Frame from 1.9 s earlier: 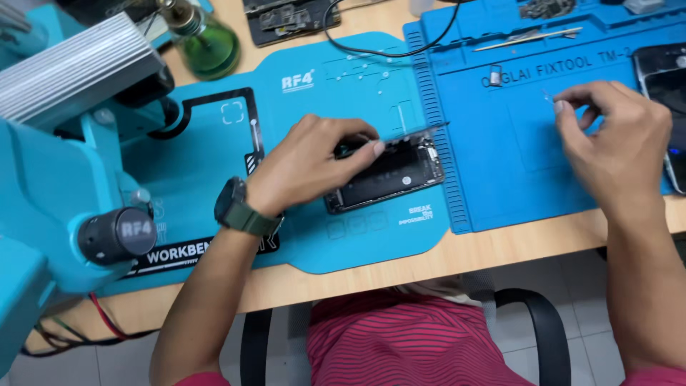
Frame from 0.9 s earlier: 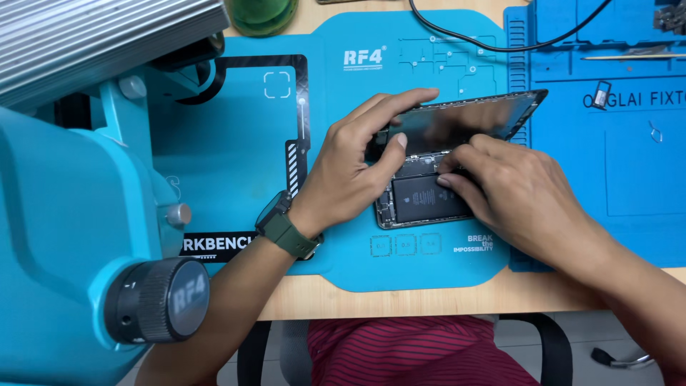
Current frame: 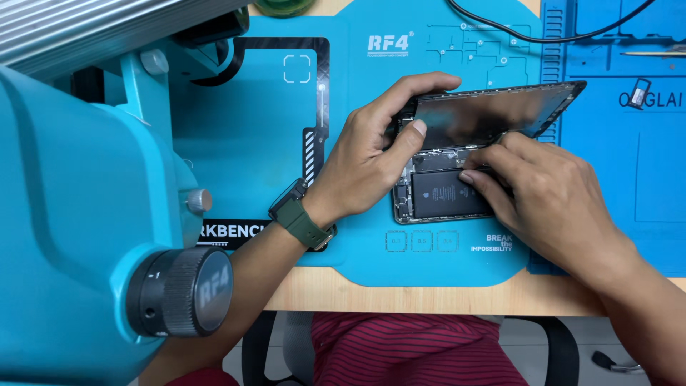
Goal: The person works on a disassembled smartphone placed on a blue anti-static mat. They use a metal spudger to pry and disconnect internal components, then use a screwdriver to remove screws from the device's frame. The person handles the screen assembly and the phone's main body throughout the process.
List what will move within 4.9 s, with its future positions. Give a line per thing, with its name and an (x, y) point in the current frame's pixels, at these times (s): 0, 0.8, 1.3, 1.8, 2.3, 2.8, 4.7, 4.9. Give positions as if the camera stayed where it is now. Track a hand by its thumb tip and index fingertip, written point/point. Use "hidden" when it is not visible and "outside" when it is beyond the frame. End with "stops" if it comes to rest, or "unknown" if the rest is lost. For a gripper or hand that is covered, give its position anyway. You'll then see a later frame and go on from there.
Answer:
black smartphone with hinged-open screen: (472, 139) (444, 117) (435, 110) (492, 145) (499, 147) (494, 149) (487, 160) (489, 154)
silver precision screwdriver: hidden hidden hidden hidden hidden hidden outside (596, 181)
right hand: (467, 173)/(479, 165) (528, 176)/(513, 161) (537, 183)/(524, 163) (542, 199)/(540, 189) (654, 177)/(676, 162) (642, 176)/(660, 164) (678, 157)/(654, 143) (525, 173)/(639, 161)

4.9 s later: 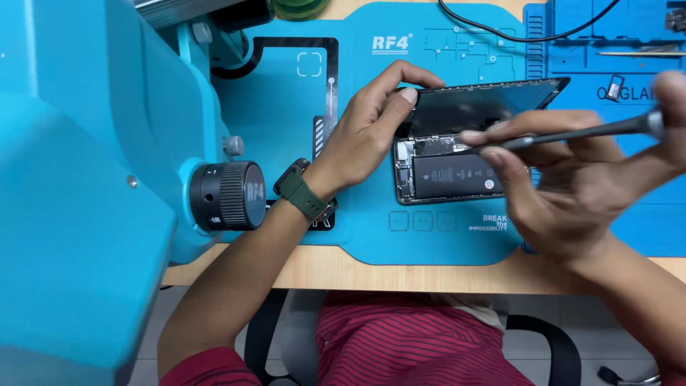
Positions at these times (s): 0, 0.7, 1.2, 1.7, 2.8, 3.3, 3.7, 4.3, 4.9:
black smartphone with hinged-open screen: (469, 123) (464, 118) (462, 117) (461, 117) (486, 135) (481, 165) (479, 172) stops
silver precision screwdriver: (557, 137) (463, 145) (460, 146) (461, 145) outside outside outside outside (649, 33)
left hand: (413, 90)/(440, 88) (412, 88)/(440, 86) (412, 89)/(440, 87) (413, 90)/(440, 87) (456, 121)/(466, 110) (447, 211)/(492, 153) (653, 167)/(667, 125) outside/(677, 102) (626, 58)/(643, 52)
right hand: (502, 142)/(585, 109) (437, 154)/(472, 120) (434, 154)/(469, 120) (435, 157)/(467, 120) (677, 104)/outside outside outside outside (654, 39)/(663, 22)

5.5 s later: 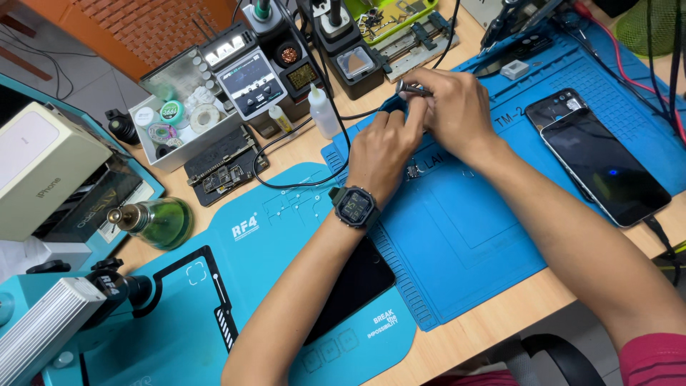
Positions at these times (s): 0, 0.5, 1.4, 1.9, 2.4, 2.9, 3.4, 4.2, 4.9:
black smartphone with hinged-open screen: (352, 284) (352, 284) (342, 275) (318, 288) (291, 278) (285, 279) (287, 277) (312, 249) (302, 311)
silver precision screwdriver: (413, 89) (413, 89) (420, 197) (425, 272) (287, 319) (286, 310) (286, 309) hidden hidden
left hand: (396, 117)/(410, 111) (383, 126)/(401, 108) (328, 320)/(315, 268) (286, 298)/(290, 277) (235, 297)/(271, 278) (226, 299)/(267, 278) (230, 297)/(270, 277) (235, 297)/(279, 267) (239, 293)/(283, 262)

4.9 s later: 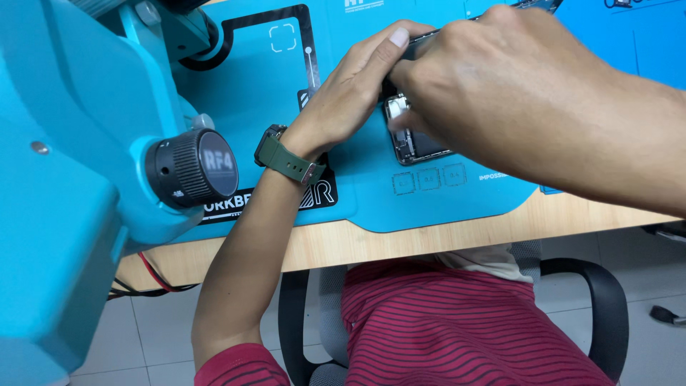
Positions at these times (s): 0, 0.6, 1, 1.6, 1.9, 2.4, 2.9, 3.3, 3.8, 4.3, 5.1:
black smartphone with hinged-open screen: (427, 118) (434, 119) (432, 110) (450, 71) (452, 69) (446, 69) (443, 66) (431, 63) (431, 64) (413, 91) (429, 117)
silver precision screwdriver: hidden hidden hidden (507, 170) (502, 178) (527, 189) (464, 85) (446, 83) (444, 80) (415, 96) (412, 99)
left hand: (400, 37)/(443, 34) (402, 35)/(441, 36) (402, 36)/(442, 38) (387, 42)/(417, 18) (387, 35)/(412, 21) (387, 38)/(424, 32) (389, 32)/(409, 14) (390, 33)/(412, 13) (390, 33)/(410, 10) (390, 30)/(406, 11) (393, 36)/(403, 14)
right hand: (401, 112)/(460, 97) (461, 92)/(428, 94) (460, 92)/(446, 98) (525, 183)/(491, 165) (518, 188)/(463, 171) (532, 218)/(482, 176) (459, 92)/(458, 88) (441, 86)/(443, 74) (441, 88)/(441, 81) (418, 86)/(420, 84) (438, 78)/(419, 91)

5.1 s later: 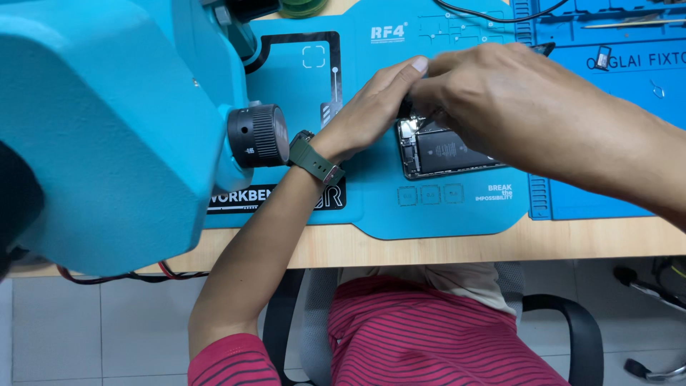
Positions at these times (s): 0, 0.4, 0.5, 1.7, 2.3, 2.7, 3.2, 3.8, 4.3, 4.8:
black smartphone with hinged-open screen: (442, 139) (439, 129) (437, 132) (464, 99) (464, 99) (471, 96) (455, 96) (451, 95) (448, 95) (445, 88)
silver precision screwdriver: (431, 120) (435, 123) (437, 120) (506, 193) (512, 202) (568, 116) (476, 105) (442, 111) (444, 116) (430, 113)
left hand: (421, 66)/(426, 51) (422, 66)/(436, 63) (424, 64)/(444, 88) (418, 65)/(426, 44) (418, 62)/(436, 51) (420, 59)/(442, 64) (419, 60)/(446, 64) (426, 66)/(460, 57) stops
right hand: (455, 105)/(437, 114) (442, 107)/(464, 104) (458, 115)/(428, 90) (523, 208)/(491, 189) (521, 229)/(475, 192) (551, 125)/(554, 101) (485, 102)/(468, 106) (453, 110)/(453, 106) (457, 112)/(451, 116) (443, 110)/(443, 119)

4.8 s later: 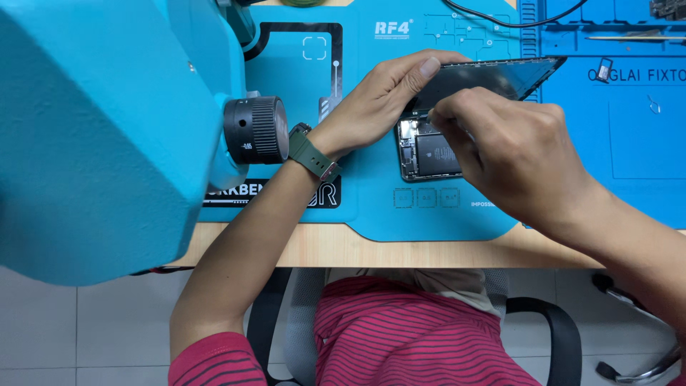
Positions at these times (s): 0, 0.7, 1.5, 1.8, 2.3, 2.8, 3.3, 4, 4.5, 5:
black smartphone with hinged-open screen: (450, 91) (439, 118) (440, 117) (440, 116) (440, 118) (459, 147) (453, 147) (456, 133) (483, 102) (486, 102)
silver precision screwdriver: (434, 116) (439, 113) (440, 111) (441, 111) (440, 110) (418, 108) (419, 108) (450, 116) (540, 196) (507, 201)
left hand: (432, 67)/(465, 59) (434, 67)/(466, 60) (433, 68)/(466, 59) (433, 68)/(466, 59) (433, 68)/(466, 59) (431, 68)/(458, 75) (429, 64)/(453, 75) (435, 63)/(464, 58) (434, 63)/(465, 57) (432, 63)/(457, 55)
right hand: (448, 114)/(446, 123) (459, 108)/(447, 113) (462, 108)/(449, 111) (461, 106)/(449, 109) (459, 105)/(451, 106) (430, 80)/(464, 92) (430, 84)/(468, 97) (472, 105)/(463, 111) (531, 203)/(535, 192) (516, 214)/(477, 190)

